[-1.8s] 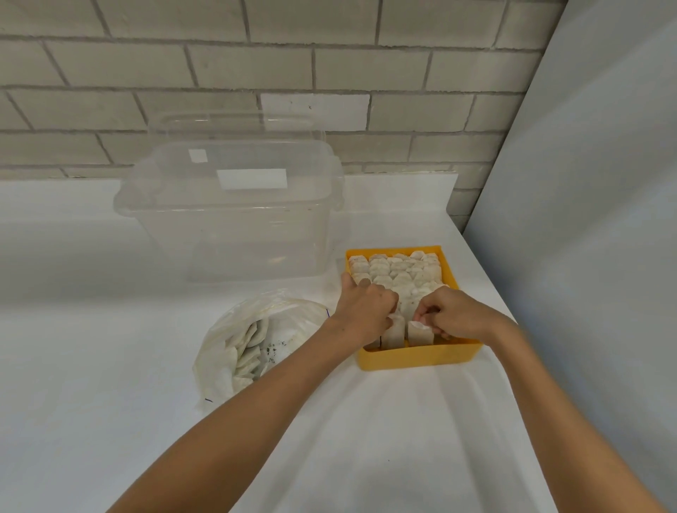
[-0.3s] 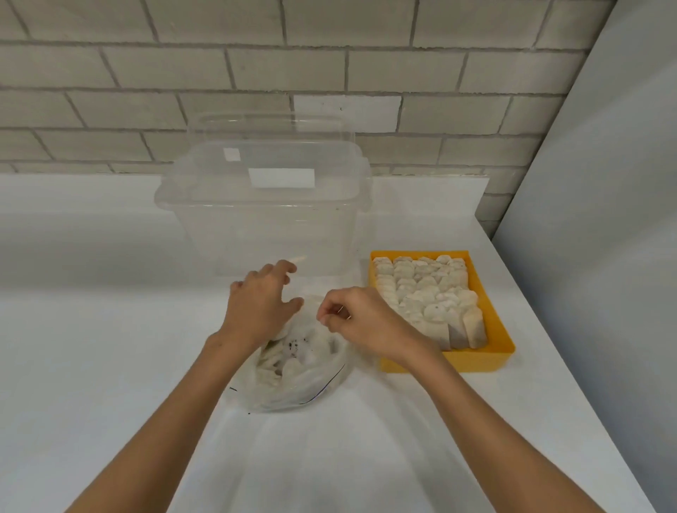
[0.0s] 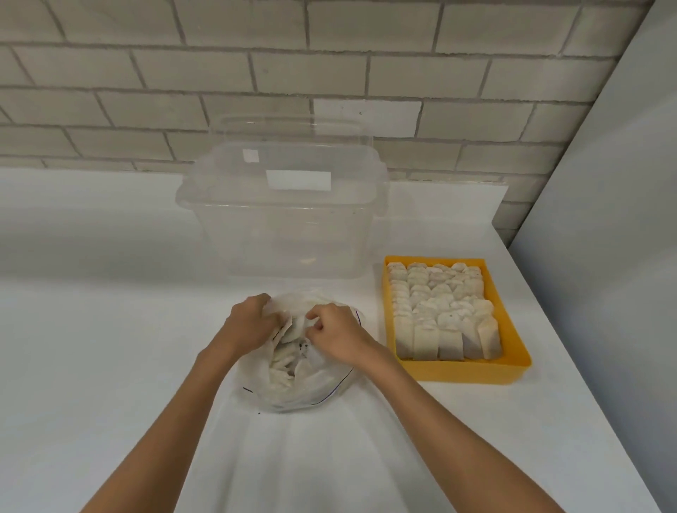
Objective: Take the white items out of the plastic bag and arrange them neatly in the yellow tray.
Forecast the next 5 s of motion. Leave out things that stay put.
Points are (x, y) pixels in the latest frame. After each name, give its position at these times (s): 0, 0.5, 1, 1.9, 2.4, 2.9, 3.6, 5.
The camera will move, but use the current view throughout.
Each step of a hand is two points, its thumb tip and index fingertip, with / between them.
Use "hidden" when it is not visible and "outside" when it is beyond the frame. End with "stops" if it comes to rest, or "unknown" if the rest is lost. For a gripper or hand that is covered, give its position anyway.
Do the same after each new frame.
white tea bag: hidden (299, 339) (332, 312) (302, 294) (290, 294) (342, 285) (467, 344) (468, 342)
white tea bag: hidden hidden hidden hidden (305, 335) (372, 294) (485, 316) (491, 342)
left hand: (282, 313)/(274, 322) (294, 313)/(289, 299) (313, 301)/(315, 292) (299, 278)/(300, 279) (288, 279)/(289, 279) (344, 269)/(345, 271) (460, 330)/(464, 331) (460, 310)/(468, 308)
right hand: (309, 327)/(308, 316) (312, 333)/(303, 324) (342, 314)/(336, 289) (332, 320)/(317, 316) (319, 317)/(316, 320) (383, 277)/(377, 270) (494, 302)/(483, 301) (500, 327)/(487, 328)

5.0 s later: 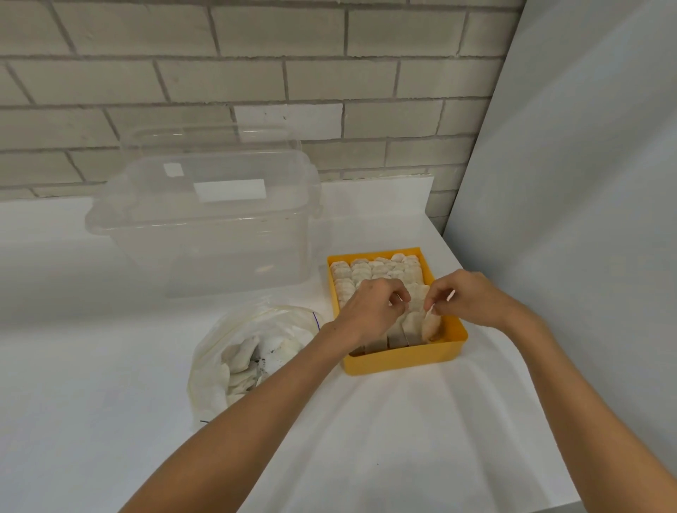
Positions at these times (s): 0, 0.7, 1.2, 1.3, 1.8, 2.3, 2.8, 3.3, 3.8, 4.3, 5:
white tea bag: (431, 324) (433, 308) (435, 329) (434, 328) (433, 326) (427, 326) stops
white tea bag: hidden hidden hidden hidden hidden hidden hidden (258, 352) (238, 332) (217, 322) (257, 303)
white tea bag: hidden hidden hidden hidden hidden hidden hidden hidden hidden (235, 356) (303, 287)
left hand: (401, 299)/(408, 295) (428, 318)/(424, 314) (404, 307)/(406, 303) (402, 306)/(406, 302) (396, 304)/(399, 300) (335, 296)/(339, 292) (241, 356)/(255, 354) (234, 341)/(250, 336) (228, 320)/(232, 319) (206, 308)/(211, 306) (248, 289)/(252, 290)
right hand: (438, 309)/(426, 312) (434, 297)/(429, 293) (442, 305)/(426, 319) (442, 304)/(423, 315) (447, 302)/(425, 307) (379, 291)/(366, 294) (277, 362)/(252, 374) (273, 340)/(265, 341) (262, 334)/(255, 332) (250, 350)/(241, 352) (306, 278)/(301, 282)

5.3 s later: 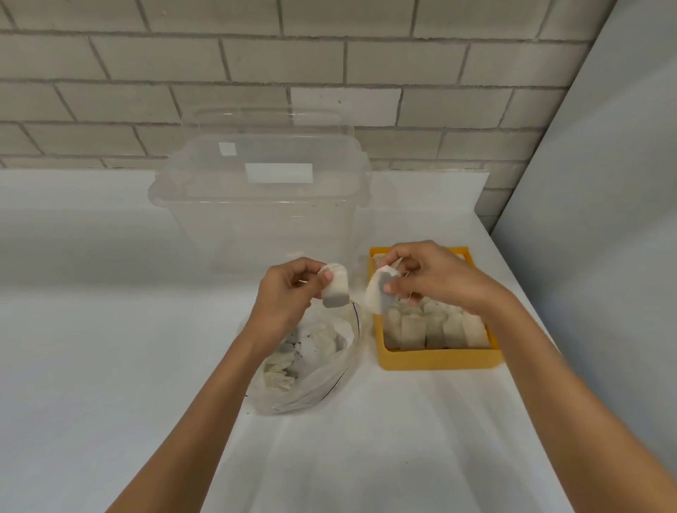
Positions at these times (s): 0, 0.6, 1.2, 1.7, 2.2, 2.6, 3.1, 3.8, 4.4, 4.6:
white tea bag: (334, 286) (391, 294) (405, 335) (396, 334) hidden hidden hidden hidden hidden hidden
white tea bag: (381, 290) (428, 314) (437, 320) (428, 328) (400, 336) stops
left hand: (329, 269)/(332, 273) (388, 279)/(386, 283) (397, 315)/(401, 319) (388, 306)/(391, 298) (386, 289)/(387, 282) (377, 289)/(379, 282) (348, 286)/(351, 280) (271, 336)/(287, 331) (281, 306)/(292, 306) (298, 300)/(306, 297)
right hand: (384, 288)/(381, 275) (435, 308)/(431, 305) (446, 311)/(442, 310) (437, 318)/(432, 312) (409, 326)/(402, 326) (401, 329)/(396, 329) (394, 295)/(389, 299) (284, 358)/(276, 343) (316, 318)/(319, 328) (322, 313)/(328, 323)

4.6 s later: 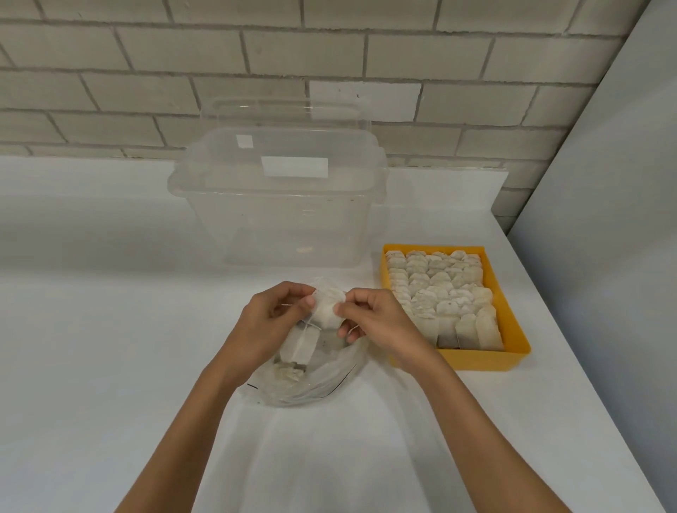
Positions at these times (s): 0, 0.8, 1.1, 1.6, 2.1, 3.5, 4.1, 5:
white tea bag: (323, 308) (326, 303) (312, 293) (343, 281) (450, 325) (455, 335) stops
white tea bag: (332, 310) (341, 308) (349, 298) (397, 275) (486, 283) (501, 305) (435, 339) (434, 335)
left hand: (311, 294)/(319, 291) (325, 292)/(325, 283) (306, 280)/(311, 281) (336, 272)/(338, 274) (443, 312)/(442, 309) (454, 309)/(434, 295) (405, 285)/(405, 281) (375, 292)/(379, 292)
right hand: (334, 307)/(341, 318) (338, 305)/(342, 313) (354, 300)/(356, 290) (406, 271)/(401, 270) (481, 283)/(479, 274) (501, 293)/(494, 293) (439, 330)/(430, 331) (418, 292)/(407, 295)

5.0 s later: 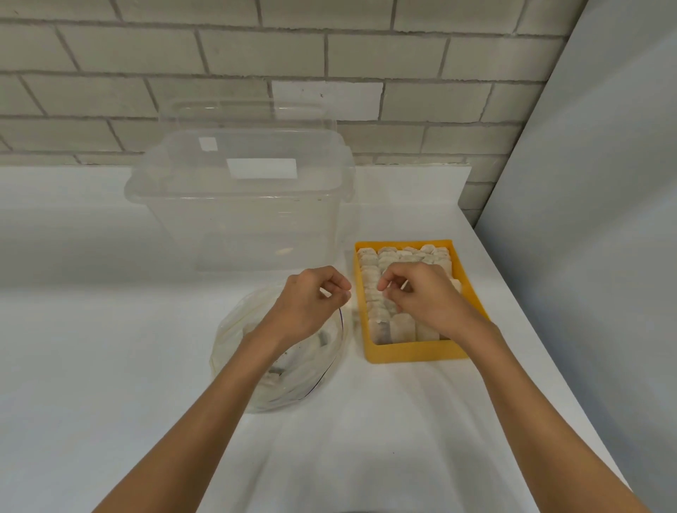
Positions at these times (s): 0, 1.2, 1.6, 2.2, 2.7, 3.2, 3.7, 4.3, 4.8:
clear plastic bag: (279, 351) (280, 344) (288, 337) stops
white tea bag: hidden (284, 321) (281, 306) (280, 296) (274, 283) (335, 269) (390, 327) (385, 331) (381, 326)
white tea bag: hidden hidden hidden hidden (315, 292) (369, 278) (423, 298) (422, 311) (410, 326)
left hand: (347, 290)/(351, 290) (254, 340)/(270, 307) (266, 297)/(270, 283) (275, 284)/(279, 284) (268, 267)/(273, 268) (325, 255)/(330, 255) (384, 308)/(393, 315) (369, 307)/(375, 298) (373, 297)/(378, 285)
right hand: (389, 287)/(378, 291) (306, 328)/(279, 307) (287, 295)/(284, 299) (315, 309)/(304, 311) (312, 295)/(308, 301) (376, 267)/(371, 268) (427, 278)/(423, 283) (425, 295)/(420, 299) (410, 309)/(404, 314)

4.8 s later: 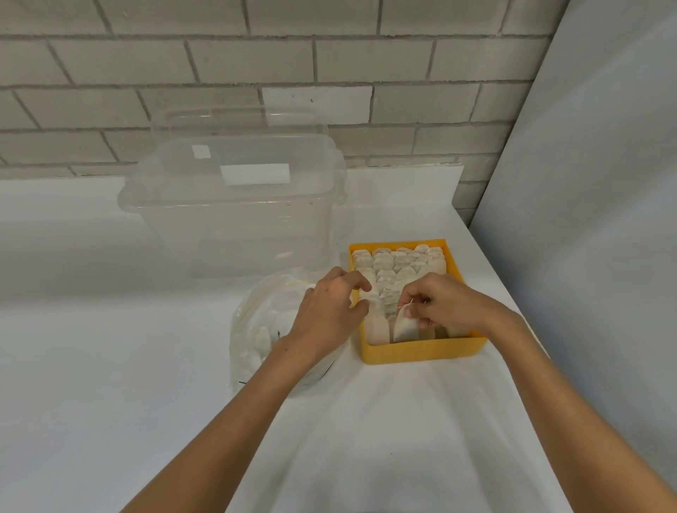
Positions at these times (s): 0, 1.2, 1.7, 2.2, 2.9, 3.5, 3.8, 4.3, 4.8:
clear plastic bag: (284, 333) (284, 333) (279, 346) (277, 333) (281, 325) stops
white tea bag: hidden hidden hidden hidden hidden (289, 306) (300, 277) (315, 274) (341, 274)
white tea bag: hidden hidden hidden hidden hidden (294, 304) (305, 274) (321, 271) (374, 265)
left hand: (367, 299)/(372, 287) (277, 304)/(288, 296) (256, 344)/(245, 305) (258, 384)/(256, 297) (268, 349)/(259, 304) (250, 295)/(261, 280) (288, 282)/(287, 270) (298, 278)/(297, 269) (334, 274)/(339, 274)
right hand: (404, 309)/(399, 315) (313, 305)/(298, 309) (286, 381)/(270, 330) (317, 318)/(303, 289) (289, 320)/(276, 312) (295, 293)/(295, 299) (303, 265)/(303, 274) (319, 290)/(310, 269) (372, 262)/(364, 258)

